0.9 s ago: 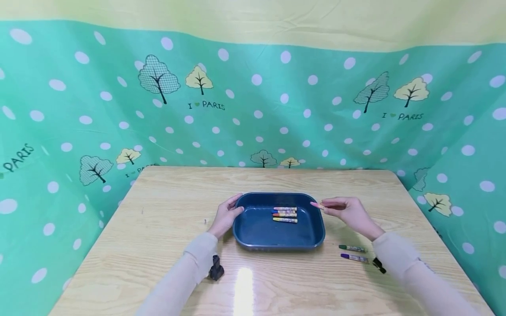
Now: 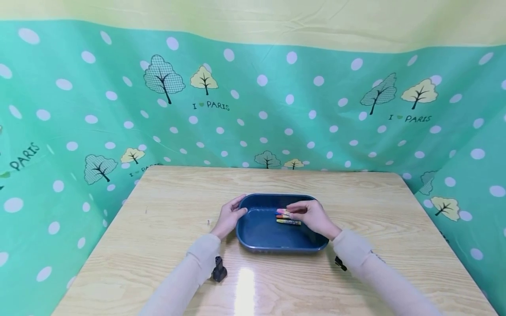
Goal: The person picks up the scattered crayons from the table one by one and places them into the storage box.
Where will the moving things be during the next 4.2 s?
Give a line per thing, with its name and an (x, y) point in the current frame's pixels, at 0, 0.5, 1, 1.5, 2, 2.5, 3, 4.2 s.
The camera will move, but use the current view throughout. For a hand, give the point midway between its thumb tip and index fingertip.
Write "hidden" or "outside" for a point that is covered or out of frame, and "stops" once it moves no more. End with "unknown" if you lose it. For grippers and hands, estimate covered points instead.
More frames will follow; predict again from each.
pink crayon: (288, 212) (287, 221) (289, 227) stops
green crayon: (358, 252) (358, 252) (358, 252) (358, 252) (358, 252) (358, 252) (358, 252) (356, 241)
right hand: (286, 215) (285, 222) (283, 219) (287, 213) (310, 212) (340, 224) (354, 241) (353, 241)

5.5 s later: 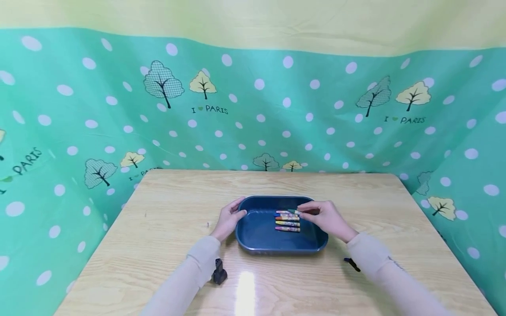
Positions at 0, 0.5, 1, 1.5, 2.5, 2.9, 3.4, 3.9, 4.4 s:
green crayon: (298, 212) (287, 218) (286, 219) (287, 225) stops
right hand: (297, 213) (283, 218) (282, 222) (283, 218) (292, 212) (313, 211) (340, 228) (354, 247) (354, 262)

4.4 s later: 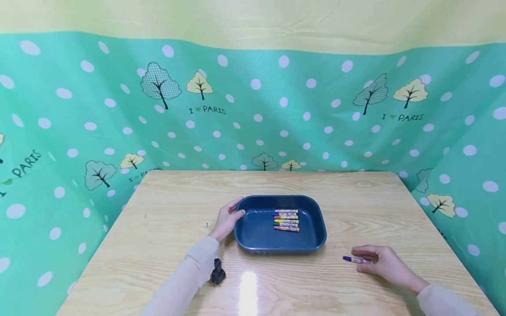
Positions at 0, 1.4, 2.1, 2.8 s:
purple crayon: (357, 260) (353, 237) (317, 217) (292, 221)
right hand: (352, 260) (353, 239) (316, 218) (290, 223)

